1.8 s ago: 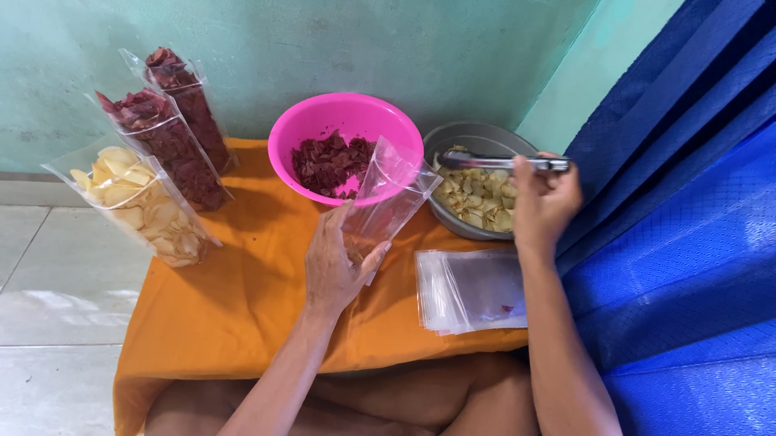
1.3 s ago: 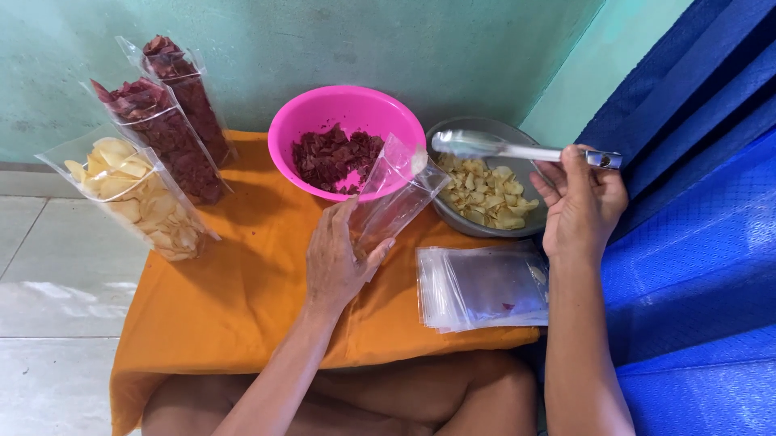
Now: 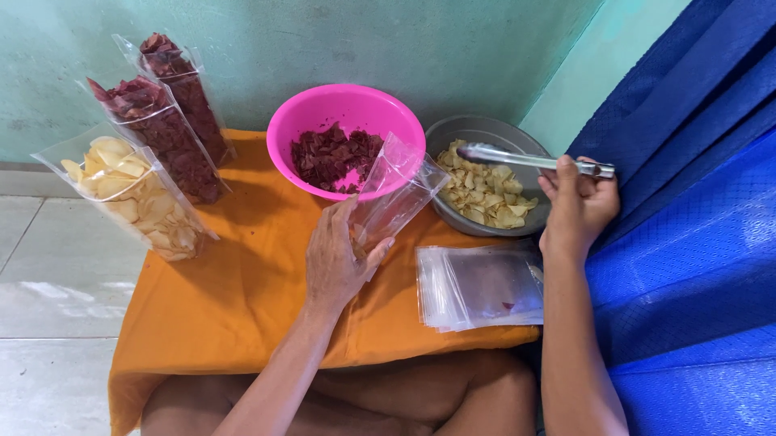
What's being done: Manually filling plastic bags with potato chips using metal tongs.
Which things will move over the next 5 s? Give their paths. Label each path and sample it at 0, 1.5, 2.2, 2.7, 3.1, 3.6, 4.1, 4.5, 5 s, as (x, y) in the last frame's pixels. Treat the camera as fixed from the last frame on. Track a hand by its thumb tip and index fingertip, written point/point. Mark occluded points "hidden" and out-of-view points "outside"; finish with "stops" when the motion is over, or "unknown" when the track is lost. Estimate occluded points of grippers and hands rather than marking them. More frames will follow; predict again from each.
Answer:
metal tongs: (533, 161) (545, 157) (546, 164) (552, 156) (530, 153) (529, 168) (548, 171) (546, 167) (527, 149)
yellow potato chip: hidden hidden hidden hidden (428, 153) (368, 237) stops
right hand: (567, 157)/(583, 160) (580, 152)/(596, 160) (542, 162)/(574, 156) (572, 153)/(599, 152) (581, 146)/(590, 157) (557, 164)/(581, 166) (553, 164)/(581, 165) (557, 159)/(580, 161) (578, 139)/(589, 147)

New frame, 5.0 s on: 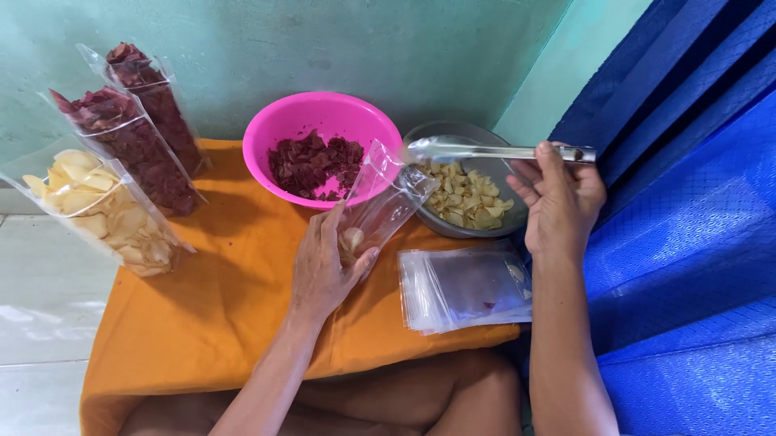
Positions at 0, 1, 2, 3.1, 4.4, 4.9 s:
metal tongs: (500, 151) (472, 203) stops
clear plastic zip bag: (382, 202) (310, 213) (288, 213) (300, 211) (324, 247) (304, 209)
left hand: (377, 249)/(344, 202) (348, 257)/(288, 221) (262, 245)/(257, 233) (316, 199)/(265, 162) (284, 206)/(307, 179) (341, 236)/(285, 161)
right hand: (546, 140)/(557, 148) (355, 271)/(353, 254) (312, 255)/(314, 255) (311, 262)/(306, 258) (345, 207)/(332, 203) (429, 182)/(426, 170)

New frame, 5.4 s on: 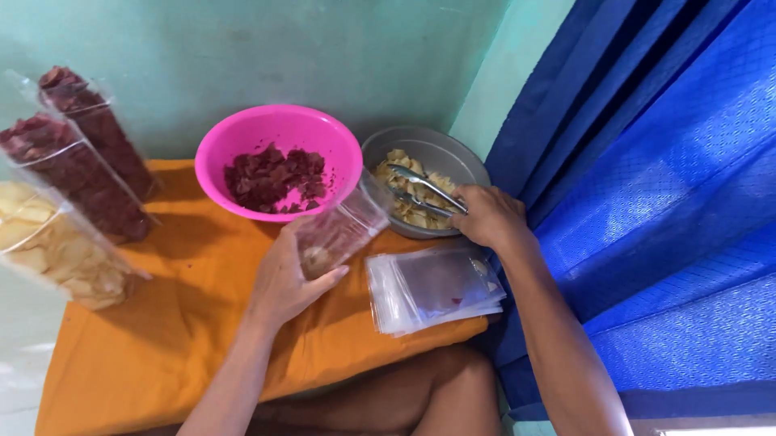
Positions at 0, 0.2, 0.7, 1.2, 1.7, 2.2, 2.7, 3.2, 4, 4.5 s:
metal tongs: (434, 195) (436, 184) (417, 161) (438, 156) (448, 144) (441, 139) (435, 135) (474, 125) (425, 154) (421, 157)
clear plastic zip bag: (342, 230) (334, 218) (328, 218) (329, 211) stops
left hand: (345, 277)/(311, 217) (344, 269)/(303, 217) (340, 265)/(299, 220) (340, 259)/(291, 210) (344, 257)/(293, 205) (343, 256)/(292, 206) (342, 257)/(292, 207) (341, 254)/(294, 205) stops
right hand: (455, 218)/(457, 196) (450, 185)/(460, 166) (409, 177)/(413, 146) (428, 164)/(445, 160) (464, 135)/(478, 144) (440, 137)/(461, 134) (428, 135)/(445, 129) (485, 112)/(501, 126) (415, 158)/(434, 151) (415, 163)/(432, 157)

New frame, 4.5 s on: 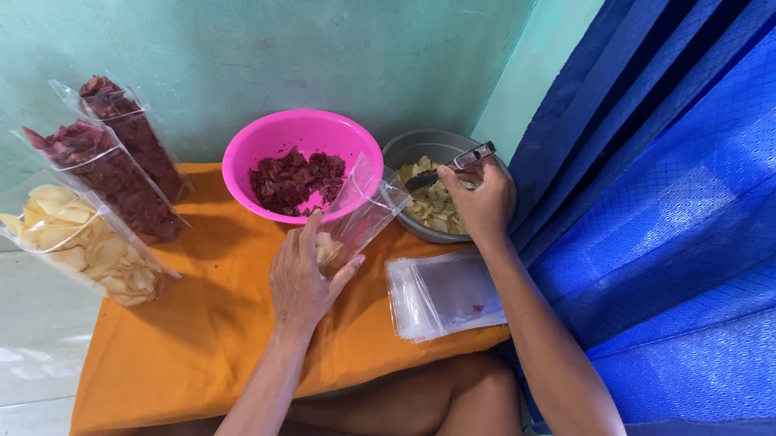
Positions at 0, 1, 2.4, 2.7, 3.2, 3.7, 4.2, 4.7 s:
metal tongs: (450, 166) (496, 140) (475, 163) (492, 140) (490, 151) (472, 140) (486, 134) (487, 145)
right hand: (443, 172)/(461, 166) (514, 128)/(527, 140) (479, 156)/(496, 159) (515, 130)/(522, 142) (495, 142)/(513, 149) (467, 138)/(485, 137) (505, 120)/(514, 136) (488, 141)/(506, 143)

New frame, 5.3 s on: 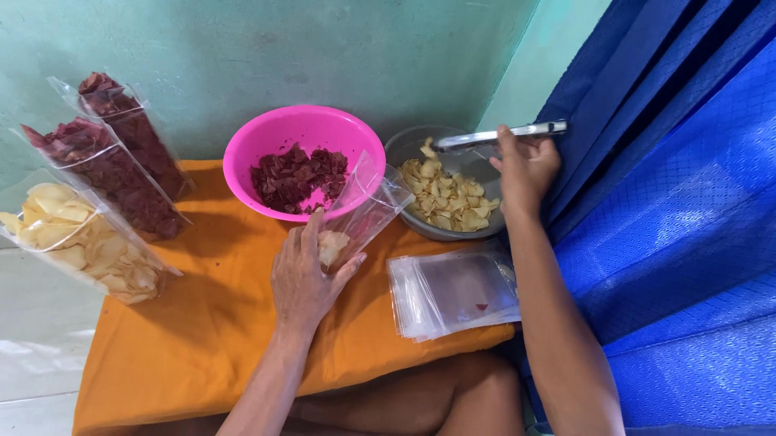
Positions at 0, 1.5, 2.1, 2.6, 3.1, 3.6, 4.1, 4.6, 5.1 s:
metal tongs: (497, 134) (493, 142) (501, 156) (513, 136) (478, 152) (484, 198) (467, 214) stops
clear plastic zip bag: (361, 214) (363, 217) (364, 216) (363, 217) (363, 217) (354, 225) (302, 243) (295, 238) (256, 269)
yellow potato chip: (428, 148) (410, 156) hidden hidden hidden hidden hidden hidden hidden
left hand: (364, 257)/(320, 213) (365, 261)/(321, 214) (367, 259)/(323, 214) (366, 259)/(322, 215) (366, 260)/(322, 214) (363, 269)/(318, 231) (317, 302)/(278, 255) (277, 291)/(270, 263) (196, 303)/(241, 295)
right hand: (501, 128)/(521, 133) (517, 128)/(526, 143) (492, 159)/(515, 154) (521, 126)/(535, 137) (494, 143)/(506, 156) (493, 186)/(531, 178) (345, 296)/(348, 248) (321, 278)/(322, 244) (299, 287)/(288, 278)

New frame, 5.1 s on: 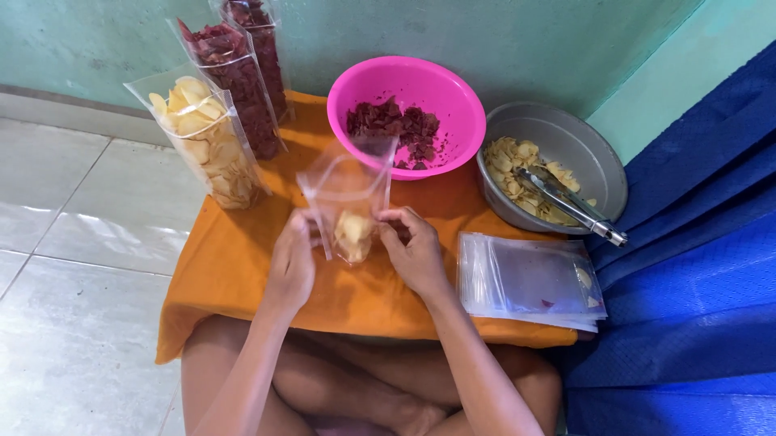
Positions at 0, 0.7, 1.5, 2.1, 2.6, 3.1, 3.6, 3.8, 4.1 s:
clear plastic zip bag: (349, 201) (355, 170) (385, 157) (377, 170) (395, 178) (385, 176) (389, 175) (389, 174) (394, 171)
left hand: (296, 217)/(332, 222) (367, 238)/(334, 181) (391, 207)/(358, 178) (383, 237)/(366, 200) (361, 215)/(361, 208) (350, 208)/(349, 205) (359, 210)/(360, 210) (360, 211)/(358, 209) (359, 204)/(361, 202)
right hand: (380, 230)/(373, 218) (378, 223)/(373, 218) (392, 220)/(391, 219) (399, 219)/(394, 211) (406, 220)/(405, 213) (410, 214)/(406, 206) (406, 217)/(400, 209) (407, 216)/(405, 209) (413, 214)/(412, 206)

